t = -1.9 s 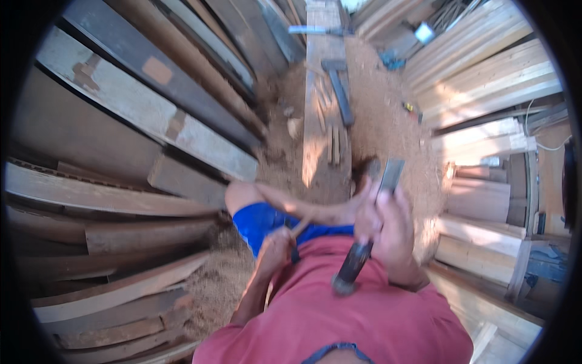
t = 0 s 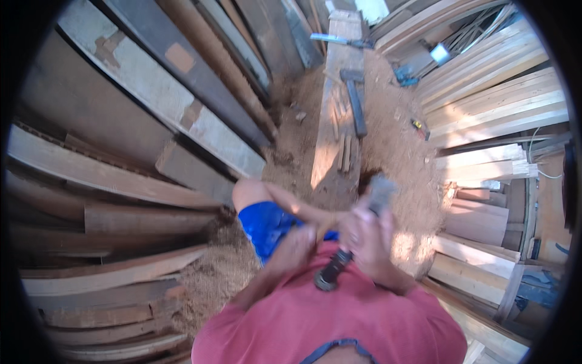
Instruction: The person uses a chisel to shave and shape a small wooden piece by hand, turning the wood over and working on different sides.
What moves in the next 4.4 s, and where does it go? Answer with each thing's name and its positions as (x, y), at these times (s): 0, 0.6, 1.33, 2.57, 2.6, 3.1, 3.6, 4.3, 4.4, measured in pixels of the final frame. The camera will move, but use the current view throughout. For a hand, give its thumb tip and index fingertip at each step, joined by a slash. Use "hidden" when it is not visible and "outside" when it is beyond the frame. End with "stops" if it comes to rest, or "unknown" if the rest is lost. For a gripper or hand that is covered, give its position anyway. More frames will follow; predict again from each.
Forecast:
wide chisel with dark handle: (351, 237) (310, 247) (348, 235) (314, 248) (314, 248) (324, 239) (337, 239) (355, 208) (350, 211)
small thin wooden stick: (317, 231) (301, 177) (307, 216) (305, 178) (306, 179) (304, 181) (322, 204) (318, 175) (311, 181)
left hand: (308, 221)/(311, 231) (293, 179)/(301, 192) (302, 219)/(309, 227) (295, 182)/(308, 190) (295, 184)/(309, 192) (298, 185)/(307, 192) (319, 217)/(326, 225) (287, 179)/(285, 160) (307, 185)/(310, 169)
right hand: (356, 214)/(347, 213) (304, 211)/(295, 213) (354, 209)/(346, 208) (308, 212)/(301, 214) (308, 213)/(301, 216) (321, 199)/(315, 201) (336, 206)/(328, 208) (354, 176)/(348, 177) (346, 179)/(339, 181)

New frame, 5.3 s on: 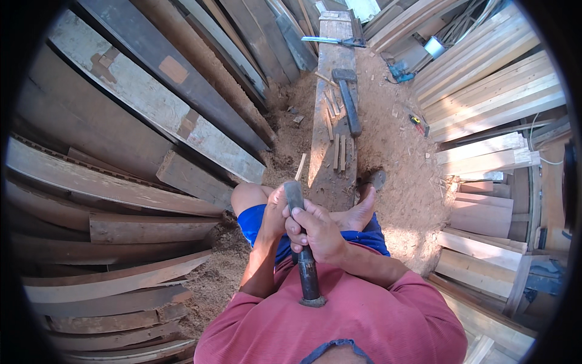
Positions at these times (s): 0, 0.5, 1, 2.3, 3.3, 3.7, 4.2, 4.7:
wide chisel with dark handle: (303, 244) (365, 226) (340, 198) (333, 221) (324, 224) (304, 246) (313, 233) (321, 243)
small thin wooden stick: (296, 178) (300, 237) (313, 201) (290, 191) (292, 179) (296, 173) (292, 170) (304, 201)
left hand: (286, 186)/(298, 196) (300, 236)/(302, 243) (301, 203)/(316, 219) (283, 197)/(297, 211) (278, 185)/(296, 195) (282, 179)/(291, 190) (278, 176)/(293, 186) (295, 212)/(299, 221)
right hand: (295, 209)/(287, 212) (375, 187)/(364, 188) (328, 171)/(326, 173) (339, 179)/(330, 179) (326, 182)/(318, 184) (294, 210)/(289, 216) (308, 190)/(302, 194) (320, 210)/(312, 218)

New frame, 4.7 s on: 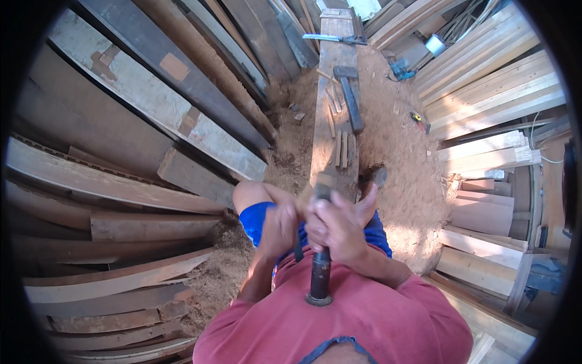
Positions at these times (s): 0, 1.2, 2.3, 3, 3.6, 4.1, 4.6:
wide chisel with dark handle: (322, 240) (335, 203) (308, 243) (305, 245) (313, 245) stops
small thin wooden stick: (304, 197) (305, 195) (300, 167) (296, 165) (302, 169) (299, 161) (305, 168)
left hand: (295, 209)/(299, 218) (287, 199)/(302, 217) (281, 184)/(292, 189) (278, 168)/(292, 176) (284, 183)/(300, 188) (284, 176)/(301, 182) (290, 196)/(302, 203)
right hand: (320, 207)/(313, 215) (323, 175)/(318, 175) (300, 205)/(292, 213) (294, 204)/(288, 212) (305, 207)/(296, 215) (304, 204)/(296, 210) (315, 207)/(307, 216)

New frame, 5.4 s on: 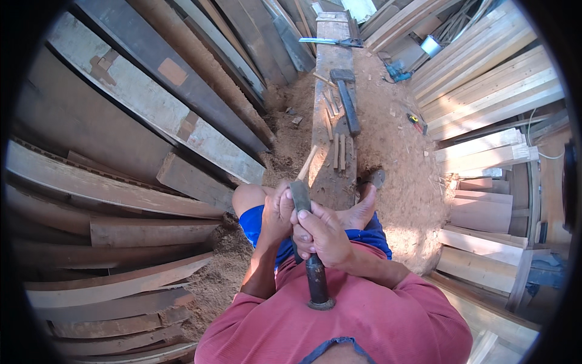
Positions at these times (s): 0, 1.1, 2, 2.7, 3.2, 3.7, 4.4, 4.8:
wide chisel with dark handle: (310, 245) (310, 243) (310, 246) (338, 199) (306, 243) (339, 234) (341, 204) (312, 241)
small thin wooden stick: (302, 174) (299, 176) (301, 176) (313, 206) (298, 171) (312, 218) (319, 194) (304, 173)
left hand: (289, 188)/(299, 190) (289, 191)/(298, 191) (288, 183)/(301, 200) (300, 202)/(317, 217) (286, 174)/(298, 185) (300, 219)/(305, 229) (307, 200)/(320, 210) (293, 184)/(305, 185)
right hand: (302, 212)/(295, 219) (303, 209)/(297, 217) (302, 213)/(297, 219) (328, 173)/(321, 178) (297, 203)/(290, 209) (342, 202)/(331, 209) (335, 172)/(327, 171) (307, 198)/(298, 204)

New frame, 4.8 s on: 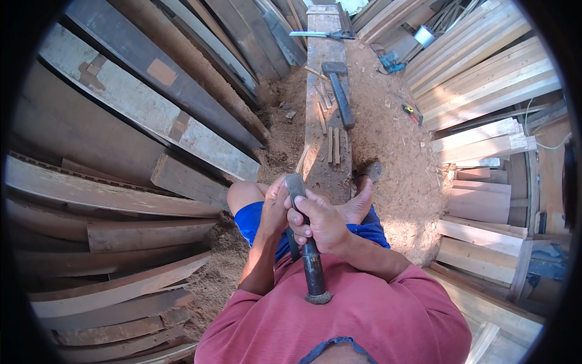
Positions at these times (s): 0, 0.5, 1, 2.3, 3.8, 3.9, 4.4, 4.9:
wide chisel with dark handle: (306, 239) (328, 230) (356, 230) (306, 240) (332, 196) (326, 200) (307, 243) (318, 234)
small thin wooden stick: (297, 170) (287, 207) (291, 231) (297, 174) (306, 199) (300, 181) (296, 170) (292, 176)
left hand: (286, 181)/(299, 182) (281, 210)/(294, 220) (286, 232)/(294, 239) (284, 198)/(294, 197) (296, 203)/(310, 214) (291, 188)/(306, 198) (283, 179)/(294, 192) (281, 185)/(293, 199)
right hand: (300, 196)/(292, 201) (330, 187)/(320, 192) (365, 190)/(354, 200) (298, 200)/(290, 205) (318, 168)/(312, 171) (335, 159)/(325, 156) (297, 205)/(290, 211) (312, 189)/(305, 192)

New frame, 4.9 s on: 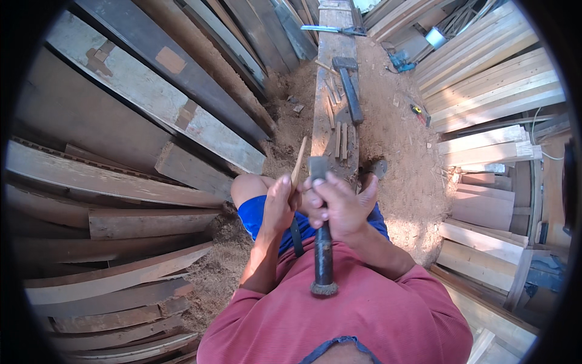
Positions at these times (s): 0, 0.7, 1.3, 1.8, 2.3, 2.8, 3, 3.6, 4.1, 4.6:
wide chisel with dark handle: (322, 227) (329, 230) (325, 235) (336, 197) (306, 232) (311, 239) (313, 240) (330, 225) (308, 237) (334, 213)
small thin wooden stick: (297, 168) (293, 194) (304, 193) (307, 196) (295, 155) (300, 161) (302, 164) (292, 181) (299, 159) (299, 180)
left hand: (286, 178)/(298, 192) (280, 197)/(298, 210) (292, 198)/(297, 206) (294, 191)/(311, 208) (284, 162)/(294, 171) (282, 176)/(295, 178) (286, 182)/(298, 183) (281, 190)/(296, 201) (282, 166)/(294, 182) (285, 182)/(302, 192)
right hand: (318, 182)/(311, 185) (332, 188)/(323, 190) (322, 196)/(314, 202) (321, 168)/(315, 168) (296, 186)/(288, 189) (299, 198)/(290, 208) (304, 197)/(295, 206) (334, 181)/(325, 185) (296, 196)/(290, 204) (341, 166)/(333, 168)

